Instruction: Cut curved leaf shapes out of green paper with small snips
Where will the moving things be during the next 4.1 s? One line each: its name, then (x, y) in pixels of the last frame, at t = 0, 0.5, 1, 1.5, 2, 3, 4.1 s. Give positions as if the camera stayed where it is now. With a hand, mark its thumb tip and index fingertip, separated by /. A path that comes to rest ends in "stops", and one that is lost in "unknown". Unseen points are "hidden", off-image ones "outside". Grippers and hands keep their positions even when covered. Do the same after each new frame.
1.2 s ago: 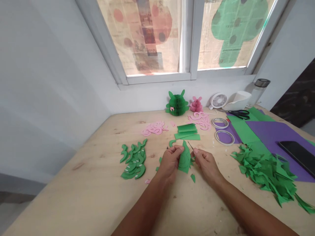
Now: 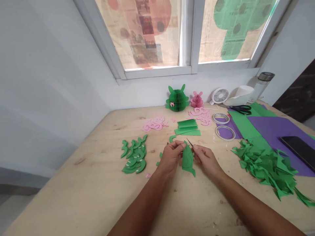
right hand: (193, 146)/(199, 159) (191, 149)/(189, 159) (190, 150)/(190, 159) (191, 150)/(190, 158) (191, 150)/(188, 155) (192, 148)/(191, 158) (192, 146)/(199, 162)

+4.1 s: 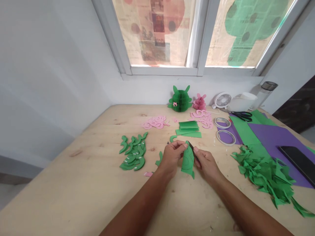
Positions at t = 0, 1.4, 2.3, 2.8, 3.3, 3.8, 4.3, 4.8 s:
green paper piece: (188, 159) (188, 161) (188, 164) (187, 165) (188, 166) (189, 151) (187, 141) (178, 140)
small snips: (193, 150) (198, 150) (199, 147) (199, 148) (202, 146) (209, 143) (210, 143) (202, 148)
left hand: (190, 145)/(187, 147) (190, 146)/(187, 149) (193, 150)/(189, 152) (193, 151)/(191, 153) (197, 156)/(193, 157) (189, 152)/(184, 153) (192, 148)/(191, 146) (187, 145)/(186, 146)
right hand: (194, 148)/(199, 164) (198, 146)/(194, 157) (193, 151)/(194, 155) (192, 152)/(194, 155) (195, 150)/(197, 153) (201, 144)/(203, 149) (202, 144)/(203, 148) (201, 145)/(196, 153)

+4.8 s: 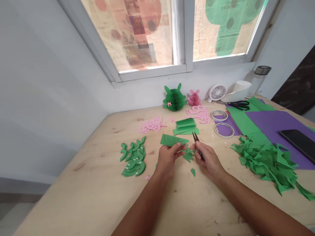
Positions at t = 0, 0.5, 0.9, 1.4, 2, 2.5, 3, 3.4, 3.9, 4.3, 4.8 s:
small snips: (198, 144) (190, 151) stops
left hand: (183, 143)/(183, 144) (177, 141)/(178, 141) (178, 142)/(179, 142) stops
right hand: (196, 142)/(193, 150) (189, 147)/(187, 160) (189, 147)/(188, 161) stops

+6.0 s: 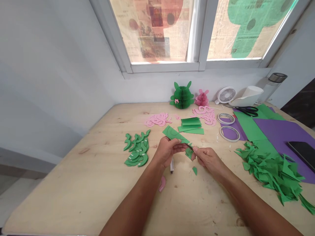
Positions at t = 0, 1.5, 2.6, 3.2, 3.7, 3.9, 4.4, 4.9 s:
green paper piece: (176, 136) (176, 136) (174, 134) (184, 140) (192, 146) (194, 149) (192, 150) (197, 154)
small snips: (192, 149) (192, 149) (196, 146) (206, 140) (214, 135) (215, 135) (207, 139) (208, 139)
left hand: (183, 141)/(184, 141) (183, 142)/(185, 142) (183, 138)/(184, 140) (192, 144)/(192, 144) (195, 151)/(192, 149) (196, 152)/(194, 150) (195, 147)/(191, 149) (199, 152)/(194, 155)
right hand: (192, 147)/(193, 162) (193, 147)/(193, 162) (198, 142)/(193, 154) (198, 144)/(200, 148) (206, 140)/(207, 143) (206, 140)/(208, 143) (200, 144)/(200, 146) (200, 144)/(202, 147)

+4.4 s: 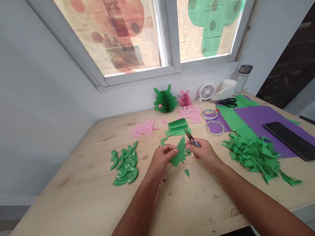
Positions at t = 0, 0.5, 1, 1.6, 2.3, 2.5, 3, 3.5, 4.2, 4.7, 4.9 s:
green paper piece: (179, 153) (185, 156) (182, 153) (182, 155) (174, 148) stops
small snips: (191, 139) (193, 139) (191, 141) (190, 142) (182, 148) stops
left hand: (181, 150)/(178, 152) (185, 154)/(182, 158) (182, 151)/(179, 153) (183, 152)/(178, 157) (172, 145)/(168, 150) stops
right hand: (185, 145)/(187, 147) (186, 145)/(189, 147) (184, 147)/(187, 149) (184, 148)/(187, 151) (182, 146)/(184, 159) (182, 147)/(184, 159) (181, 148)/(187, 160) (182, 147)/(187, 160) (182, 148)/(184, 160) stops

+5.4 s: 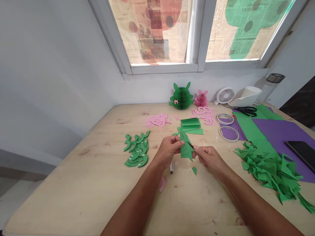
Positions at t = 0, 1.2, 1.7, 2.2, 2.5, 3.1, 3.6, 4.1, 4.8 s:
green paper piece: (186, 144) (185, 147) (184, 148) (184, 149) (184, 148) (188, 144) (193, 147) (192, 152) (187, 145)
small snips: (192, 146) (190, 147) (190, 148) (190, 149) (191, 149) (203, 141) (205, 143) (202, 144) (195, 144)
left hand: (186, 142)/(181, 145) (186, 144)/(180, 146) (186, 145)/(180, 146) (186, 146)/(179, 147) (186, 146)/(179, 147) (188, 142)/(184, 145) (195, 148)/(191, 150) (192, 145)/(186, 147) (184, 138)/(180, 141)
right hand: (194, 146)/(193, 160) (193, 148)/(193, 161) (193, 149)/(193, 162) (193, 149)/(193, 163) (193, 150)/(194, 163) (198, 143)/(195, 147) (197, 146)/(198, 148) (196, 148)/(197, 152) (196, 144)/(197, 156)

